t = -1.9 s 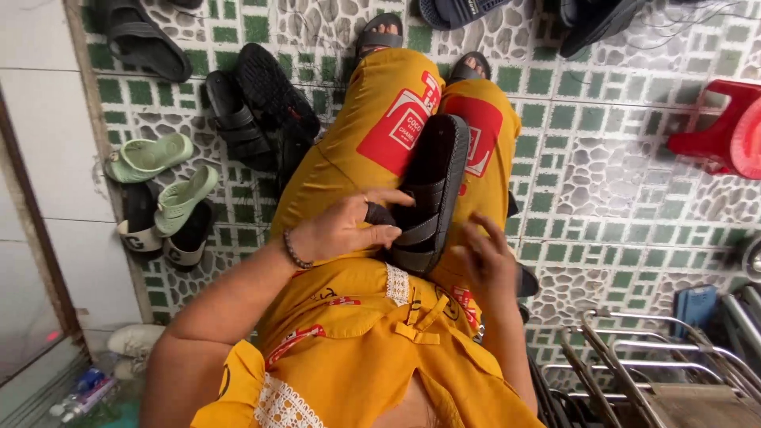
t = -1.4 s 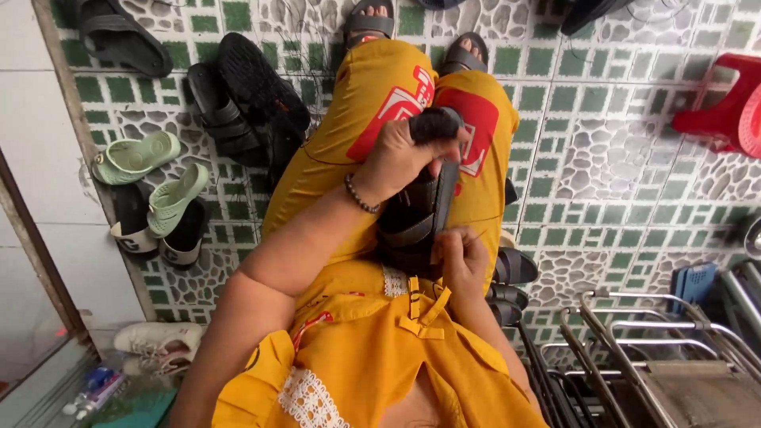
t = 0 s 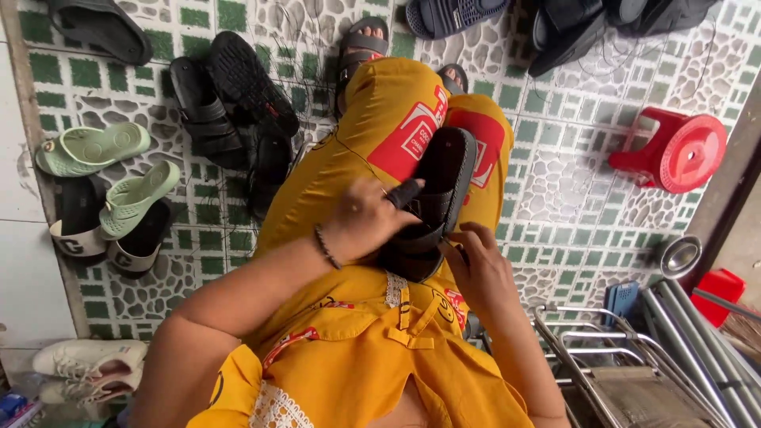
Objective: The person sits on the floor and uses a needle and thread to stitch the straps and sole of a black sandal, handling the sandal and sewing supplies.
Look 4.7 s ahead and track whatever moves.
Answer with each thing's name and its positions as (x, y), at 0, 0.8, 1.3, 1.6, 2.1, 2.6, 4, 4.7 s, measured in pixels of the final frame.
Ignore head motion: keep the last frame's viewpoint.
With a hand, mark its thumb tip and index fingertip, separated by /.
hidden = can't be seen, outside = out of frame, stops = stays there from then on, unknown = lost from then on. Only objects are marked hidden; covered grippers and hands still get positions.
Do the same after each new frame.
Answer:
dark-handled stitching needle (awl): (455, 246) hidden hidden hidden hidden hidden (462, 226) (472, 238)
black sewing thread: hidden hidden hidden (492, 244) (484, 259) hidden hidden hidden
left hand: (411, 223)/(395, 219) (406, 224)/(408, 227) (451, 209)/(443, 209) (463, 232)/(449, 229) (224, 124)/(207, 103) (451, 246)/(471, 222) (450, 217)/(451, 196) (447, 204)/(452, 195)
right hand: (444, 248)/(448, 239) (460, 264)/(452, 240) (476, 270)/(491, 246) (494, 273)/(496, 265) (632, 316)/(630, 323) (463, 256)/(461, 255) (474, 246)/(459, 228) (454, 245)/(452, 227)

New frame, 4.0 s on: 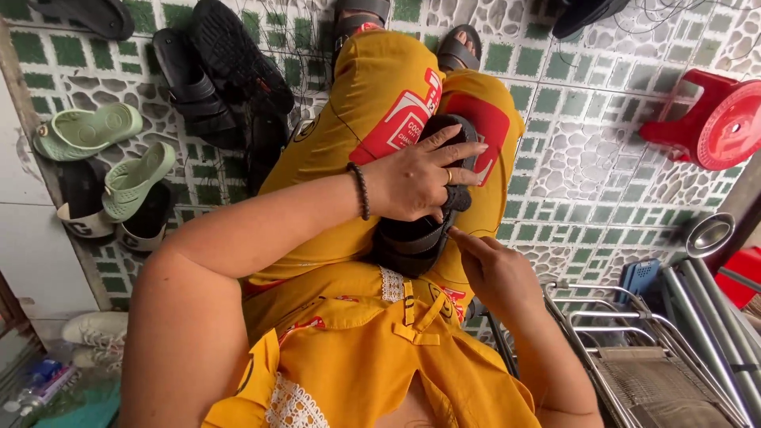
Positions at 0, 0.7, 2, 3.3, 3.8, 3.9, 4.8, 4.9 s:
black strapped sandal: (428, 214) (426, 217) (431, 198) (424, 216) (439, 210) (440, 212) (429, 201) (428, 200)
dark-handled stitching needle (awl): (453, 232) (464, 244) hidden (679, 410) (470, 274) (476, 273) (446, 237) (441, 237)
black sewing thread: hidden hidden (484, 239) (468, 266) (482, 256) (493, 250) hidden hidden
left hand: (441, 221)/(442, 198) (438, 206)/(443, 197) (424, 223)/(407, 238) (326, 184)/(311, 143) (449, 238)/(466, 233) (472, 215)/(481, 213) (418, 251)/(413, 233) (421, 253)/(416, 237)
right hand: (466, 253)/(450, 233) (445, 250)/(444, 231) (528, 264)/(522, 233) (654, 338)/(677, 333) (448, 271)/(442, 269) (454, 273)/(445, 276) (459, 258)/(446, 238) (460, 260)/(444, 239)

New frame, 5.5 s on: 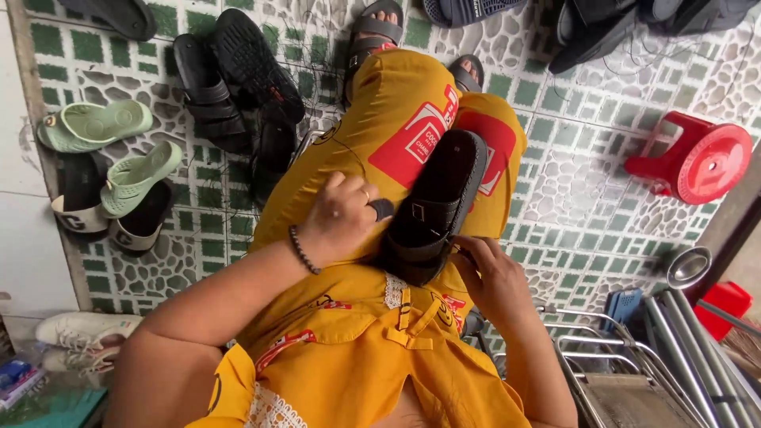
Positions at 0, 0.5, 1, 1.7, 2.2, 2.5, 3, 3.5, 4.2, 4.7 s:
black strapped sandal: (436, 206) (437, 203) (442, 206) (442, 206) (442, 206) (442, 206) (454, 205) (452, 206) (441, 210) (433, 210)
dark-handled stitching needle (awl): (460, 251) (460, 254) (473, 256) (492, 257) (477, 265) (469, 270) (473, 258) (465, 237) (470, 223) (485, 237)
black sewing thread: (357, 160) hidden hidden (429, 212) (442, 278) hidden hidden hidden hidden (341, 129)
left hand: (394, 222)/(374, 220) (418, 247)/(403, 239) (418, 195)/(416, 180) (364, 146)/(366, 142) (319, 154)/(340, 125) (407, 249)/(408, 256) (469, 175)/(473, 168) (456, 220)/(448, 192) (458, 212)/(461, 179) (459, 209)/(465, 181)
right hand: (458, 254)/(456, 242) (454, 258)/(454, 241) (501, 289)/(503, 267) (490, 254)/(503, 241) (633, 397)/(634, 392) (471, 265)/(482, 247) (457, 245)/(451, 247) (474, 257)/(469, 235) (484, 239)/(469, 224) (468, 237)/(460, 225)

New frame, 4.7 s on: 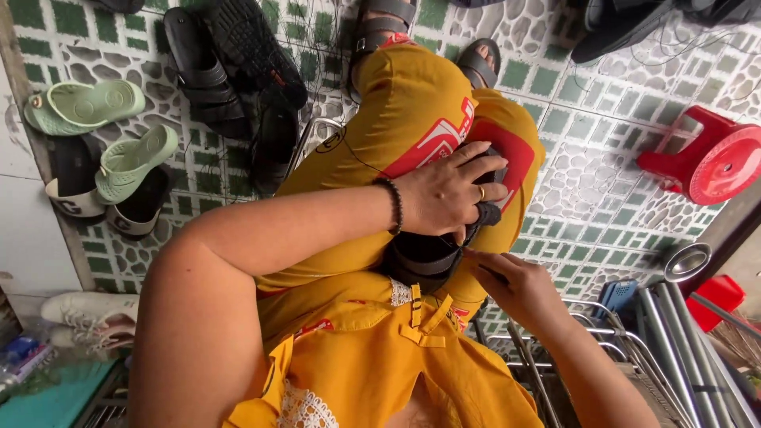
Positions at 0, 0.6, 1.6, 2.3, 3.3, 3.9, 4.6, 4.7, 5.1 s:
black strapped sandal: (438, 235) (450, 223) (455, 240) (450, 234) (471, 248) (472, 248) (461, 234) (460, 234) (460, 240)
dark-handled stitching needle (awl): (490, 271) (466, 263) hidden hidden (490, 305) (478, 286) (464, 265) stops
black sewing thread: (345, 145) hidden (487, 268) (468, 263) (501, 274) (500, 261) (494, 255) stops
left hand: (464, 237)/(473, 209) (434, 343)/(435, 328) (436, 226)/(432, 222) (444, 243)/(431, 230) (501, 261)/(510, 262) (423, 191)/(416, 197) (455, 283)/(457, 276) stops
right hand: (472, 270)/(465, 256) (469, 272)/(468, 267) (515, 314)/(512, 285) (470, 264)/(499, 250) (467, 307)/(460, 307) (585, 305)/(561, 293) (480, 290)/(470, 273) (477, 287)/(470, 272) (469, 281)/(470, 275)

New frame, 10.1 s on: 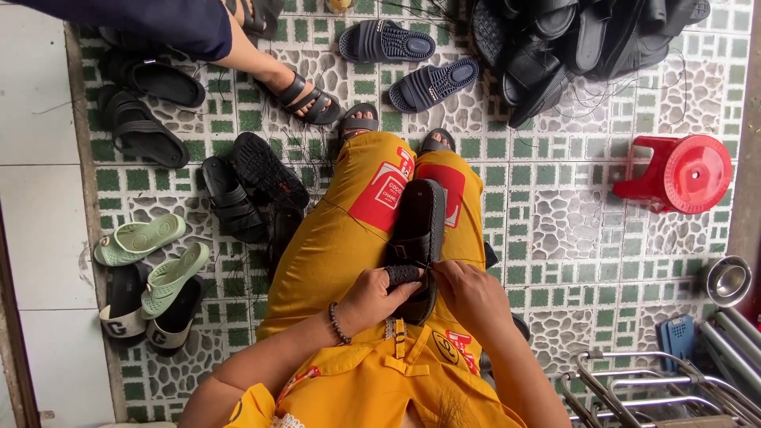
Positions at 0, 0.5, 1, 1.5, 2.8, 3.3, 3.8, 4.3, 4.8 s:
black strapped sandal: (416, 246) (417, 247) (414, 251) (417, 249) (414, 239) (416, 241) (413, 258) (413, 267) (412, 269)
left hand: (416, 282)/(419, 279) (415, 283)/(417, 279) (408, 255)/(398, 254) (404, 272)/(384, 269) (430, 255)/(418, 255) (421, 254)/(411, 256) (415, 256)/(399, 255) (405, 264)/(400, 263) (406, 262)/(398, 262)
right hand: (441, 276)/(438, 274) (443, 278)/(438, 273) (442, 277)/(437, 273) (437, 275)/(439, 272) (497, 292)/(488, 261) (458, 300)/(452, 287) (450, 268)/(463, 247) stops

